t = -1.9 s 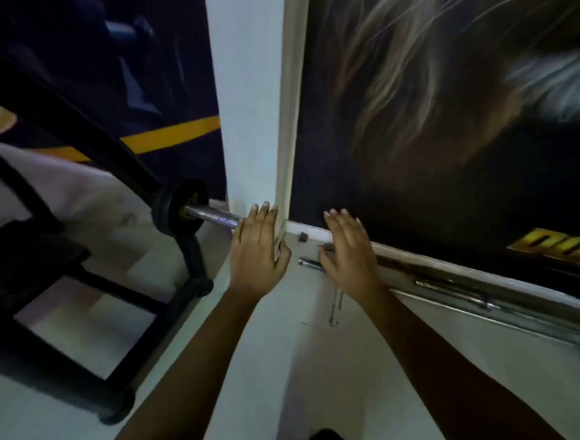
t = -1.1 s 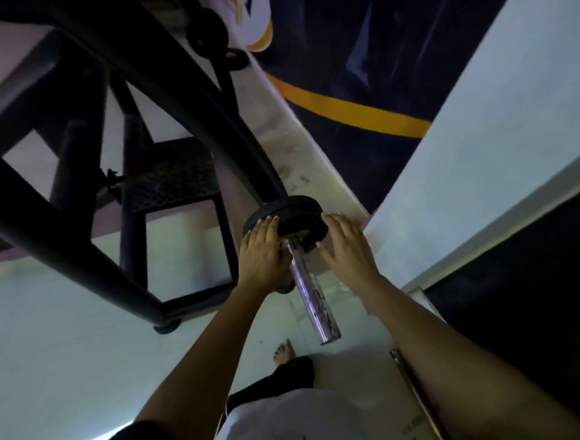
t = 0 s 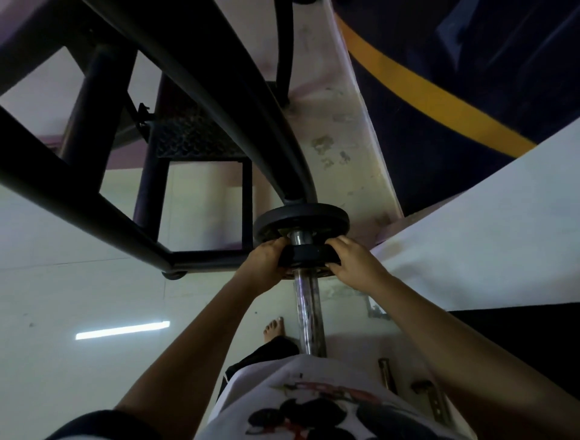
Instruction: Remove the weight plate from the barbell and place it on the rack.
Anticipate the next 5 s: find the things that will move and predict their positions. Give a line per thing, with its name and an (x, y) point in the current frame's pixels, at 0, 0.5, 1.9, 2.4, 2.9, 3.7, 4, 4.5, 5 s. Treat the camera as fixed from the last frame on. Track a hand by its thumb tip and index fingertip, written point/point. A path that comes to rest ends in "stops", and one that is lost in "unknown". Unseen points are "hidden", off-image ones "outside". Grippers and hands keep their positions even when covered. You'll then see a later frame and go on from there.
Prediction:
black weight plate with yellow triangle: (306, 260) (318, 355) hidden hidden hidden hidden hidden hidden hidden
left hand: (290, 263)/(293, 248) (302, 383)/(308, 360) unknown
right hand: (329, 263)/(327, 243) (347, 379)/(342, 350) unknown

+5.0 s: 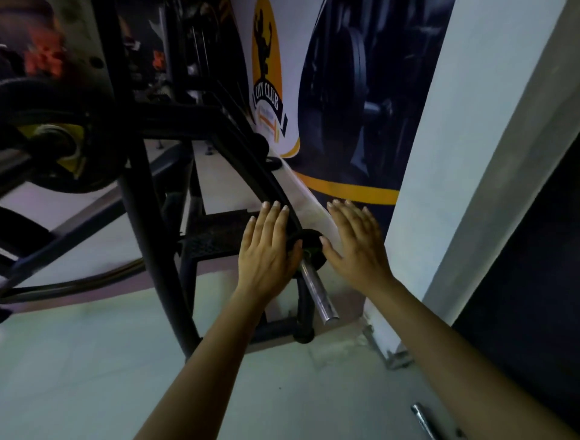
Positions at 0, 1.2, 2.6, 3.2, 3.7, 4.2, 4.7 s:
black weight plate with green triangle: (305, 249) (308, 280) (71, 326) outside (41, 176) (68, 150) (48, 143)
left hand: (299, 239)/(281, 209) (294, 253)/(293, 246) outside outside outside (17, 99)/outside outside
right hand: (325, 235)/(332, 204) (313, 248)/(309, 240) (19, 313)/outside outside outside (47, 108)/(48, 70) (40, 108)/(37, 61)

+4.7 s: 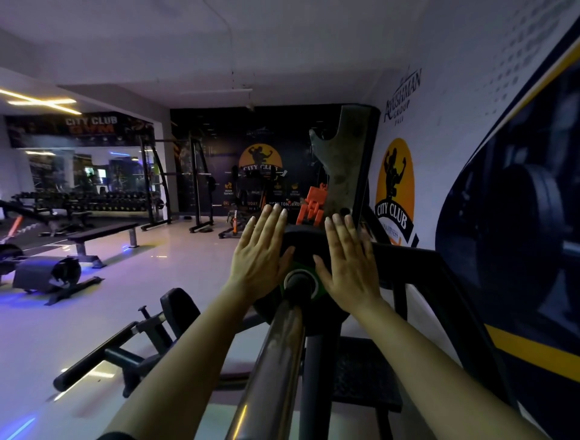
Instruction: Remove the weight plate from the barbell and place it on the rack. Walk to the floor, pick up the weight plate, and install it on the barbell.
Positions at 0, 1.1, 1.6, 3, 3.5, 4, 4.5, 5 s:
black weight plate with green triangle: (300, 282) outside hidden hidden hidden hidden hidden hidden
right hand: (316, 256)/(330, 219) outside outside outside outside (35, 288)/(45, 282) (100, 263)/(108, 260) (158, 246)/(164, 245)

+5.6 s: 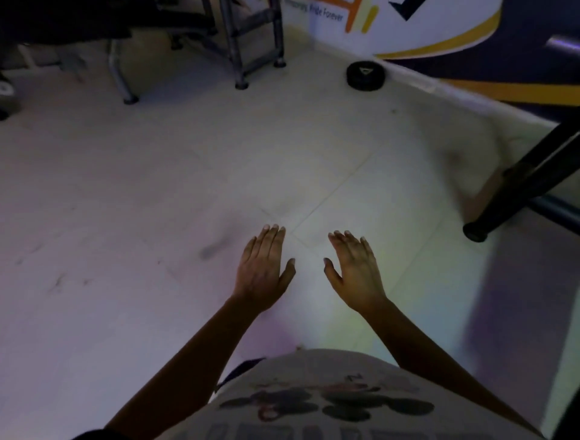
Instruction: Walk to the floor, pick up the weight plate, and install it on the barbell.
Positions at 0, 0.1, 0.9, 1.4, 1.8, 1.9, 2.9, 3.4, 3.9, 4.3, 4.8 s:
black weight plate with yellow triangle: hidden hidden outside outside outside outside outside outside outside outside (537, 42)
left hand: (290, 259)/(279, 230) (295, 223)/(284, 199) (337, 70)/(339, 57) (379, 25)/(383, 13) (418, 3)/outside (427, 0)/outside (555, 1)/outside outside outside outside (548, 16)/(561, 18)
right hand: (327, 258)/(333, 235) (330, 227)/(337, 206) (355, 79)/(367, 68) (394, 35)/(406, 27) (428, 11)/(442, 7) (437, 8)/(451, 4) (560, 4)/(578, 2) outside outside outside (544, 22)/(557, 23)

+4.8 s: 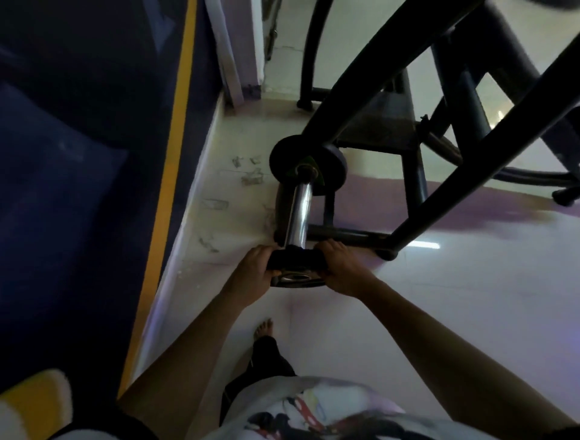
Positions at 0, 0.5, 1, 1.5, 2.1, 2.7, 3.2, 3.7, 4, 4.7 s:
black weight plate with yellow triangle: (298, 268) (407, 377) outside outside outside outside outside outside stops
left hand: (275, 269)/(277, 247) (414, 425)/(412, 377) outside unknown
right hand: (315, 271)/(313, 249) (470, 401)/(466, 362) outside unknown

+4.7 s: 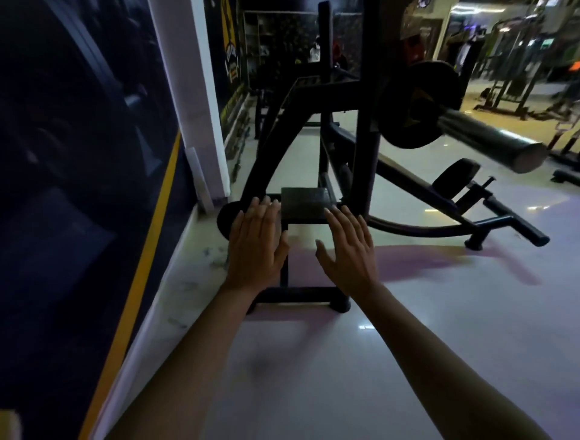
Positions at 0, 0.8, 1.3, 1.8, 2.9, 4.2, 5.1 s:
black weight plate with green triangle: (232, 220) (247, 223) (245, 232) (235, 271) (470, 230) (429, 111) (468, 90)
left hand: (284, 230)/(274, 202) (234, 204)/(230, 191) (230, 214)/(233, 209) (216, 254)/(220, 245) (468, 197)/(466, 163) (424, 87)/(411, 65) (468, 78)/(458, 47)
right hand: (318, 239)/(328, 210) (253, 210)/(260, 197) (254, 219)/(256, 217) (242, 258)/(243, 252) (536, 208)/(536, 166) (448, 89)/(466, 61) (484, 81)/(509, 46)

